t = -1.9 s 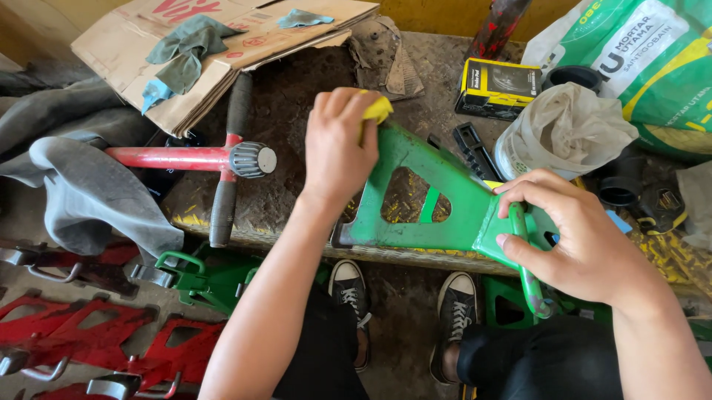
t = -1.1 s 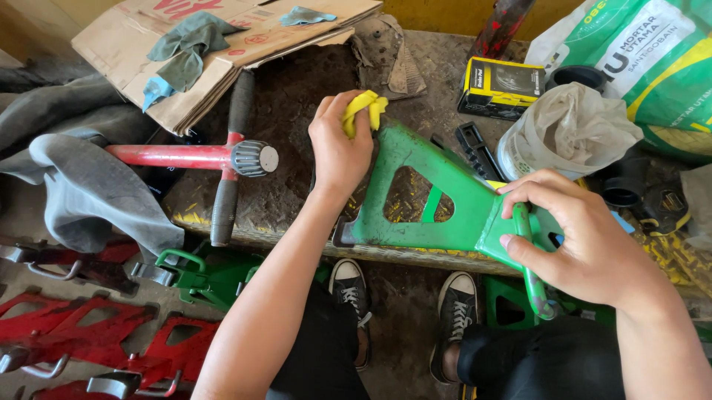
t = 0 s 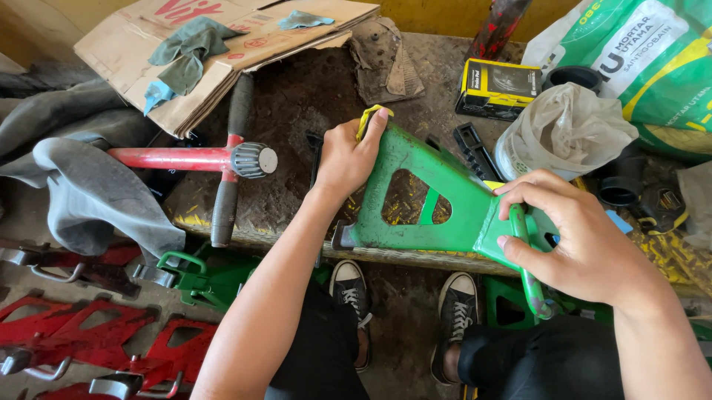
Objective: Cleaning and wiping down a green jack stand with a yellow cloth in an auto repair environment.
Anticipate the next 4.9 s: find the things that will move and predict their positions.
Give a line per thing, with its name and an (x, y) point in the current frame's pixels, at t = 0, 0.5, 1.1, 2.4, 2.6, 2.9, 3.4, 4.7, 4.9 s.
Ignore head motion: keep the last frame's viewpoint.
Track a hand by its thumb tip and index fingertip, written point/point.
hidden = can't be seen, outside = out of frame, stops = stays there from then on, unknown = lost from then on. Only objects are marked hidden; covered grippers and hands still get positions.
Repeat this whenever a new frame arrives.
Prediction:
left hand: (384, 111)/(370, 139) (385, 113)/(377, 137) (387, 117)/(382, 127) (391, 122)/(377, 144) (390, 121)/(377, 144) (386, 119)/(375, 143) (386, 118)/(375, 139) (387, 118)/(375, 138) (388, 119)/(371, 127)

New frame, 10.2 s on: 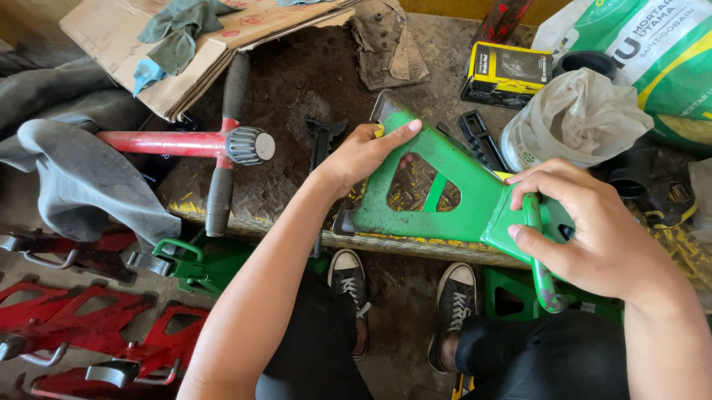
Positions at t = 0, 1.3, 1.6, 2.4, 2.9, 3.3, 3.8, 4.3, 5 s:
green jack stand: (472, 199) (471, 196) (470, 193) (472, 185) (477, 207) (532, 217) (565, 223) (559, 231) (629, 238)
yellow cloth: (378, 131) hidden hidden hidden hidden hidden (424, 219) (523, 218) (600, 203)
left hand: (416, 126)/(411, 152) (415, 116)/(413, 149) (422, 114)/(409, 150) (420, 127)/(403, 149) (420, 144)/(409, 169) (439, 162)/(436, 198) (420, 190)/(451, 218) (483, 220)/(511, 189) (578, 243)/(580, 220)
right hand: (514, 232)/(521, 206) (513, 229)/(519, 204) (507, 223)/(513, 189) (551, 172)/(541, 151) (485, 271)/(489, 154) (637, 263)/(575, 158) (707, 178)/(626, 159) (701, 149)/(599, 155) outside/(652, 164)

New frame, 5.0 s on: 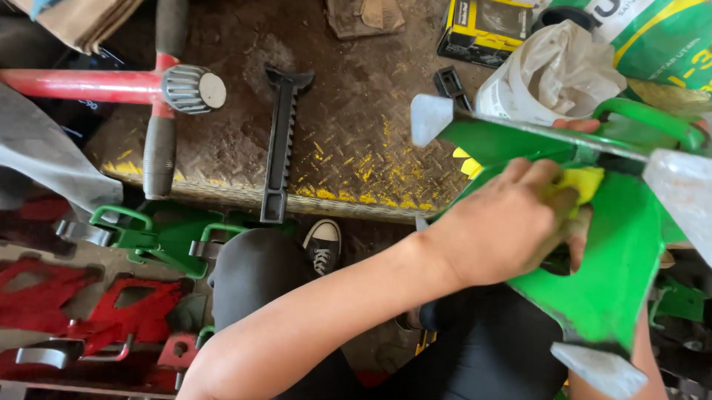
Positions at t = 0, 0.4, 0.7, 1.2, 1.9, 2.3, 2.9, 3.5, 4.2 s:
green jack stand: (595, 217) (584, 229) (565, 259) (512, 269) (462, 223) (457, 218) (475, 149) (515, 113) (508, 149)
yellow cloth: (578, 183) (554, 194) (541, 215) (514, 236) (458, 190) (461, 218) (454, 36) (433, 25) (521, 2)
left hand: (553, 224)/(556, 200) (520, 229)/(515, 216) (505, 262)/(504, 235) (482, 250)/(486, 242) (436, 227)/(447, 207) (452, 217)/(453, 203) (500, 73)/(440, 1) (474, 41)/outside (502, 65)/outside
right hand: (708, 148)/(626, 142) (589, 169)/(531, 163) (558, 186)/(500, 174) (558, 205)/(510, 184) (496, 181)/(456, 165) (469, 164)/(445, 146) (474, 127)/(428, 132) (638, 60)/(609, 83) outside

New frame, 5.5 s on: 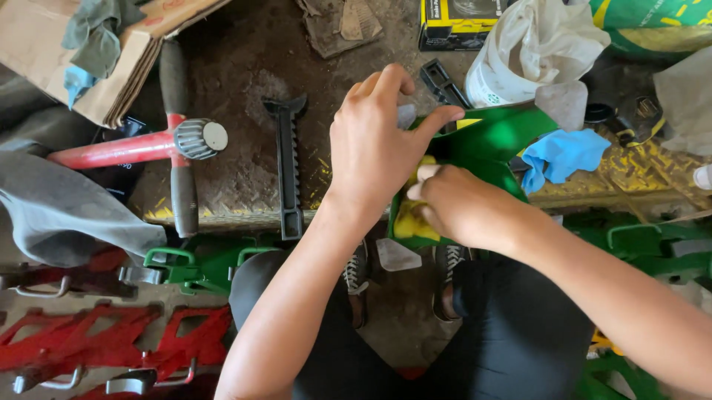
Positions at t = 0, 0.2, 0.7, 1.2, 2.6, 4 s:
green jack stand: (473, 161) (488, 151) (499, 147) (494, 161) (482, 163) (471, 179)
yellow cloth: (415, 213) (424, 193) (422, 229) (433, 252) (454, 202) (466, 139)
left hand: (461, 111)/(404, 96) (466, 110)/(409, 96) (471, 109)/(416, 90) (475, 113)/(416, 100) (474, 114)/(415, 98) (466, 93)/(412, 81)
right hand: (428, 208)/(414, 191) (425, 189)/(421, 177) (423, 218)/(412, 207) (424, 248)/(408, 239) (460, 199)/(457, 192) (494, 138)/(494, 133)

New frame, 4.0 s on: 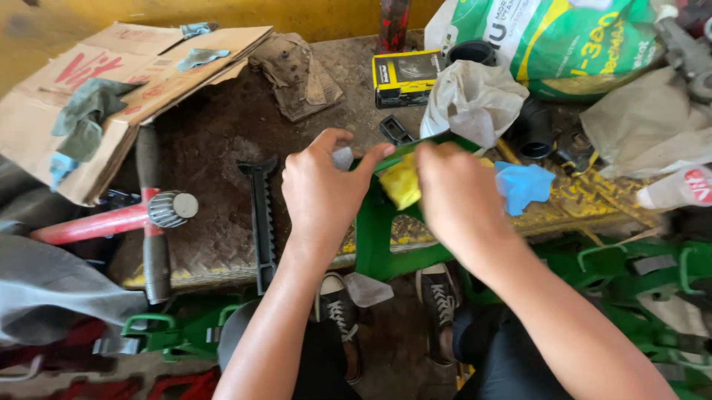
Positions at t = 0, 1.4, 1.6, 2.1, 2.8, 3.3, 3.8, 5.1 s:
green jack stand: (406, 217) (403, 200) (403, 203) (406, 204) (443, 204) (436, 211) (429, 204) (425, 204)
yellow cloth: (402, 181) (439, 151) (448, 131) (423, 148) (377, 172) (377, 189) (376, 209) (378, 242)
left hand: (388, 145)/(344, 139) (385, 138)/(340, 156) (382, 137)/(338, 153) (373, 133)/(337, 150) (355, 118)/(350, 153) (386, 158)/(366, 144) (390, 160)/(368, 153) (391, 159)/(366, 159)
right hand: (425, 178)/(424, 174) (469, 167)/(473, 166) (468, 162)/(472, 155) (436, 157)/(432, 145) (372, 181)/(368, 161) (368, 194)/(370, 174) (373, 213)/(370, 197) (406, 248)/(385, 237)

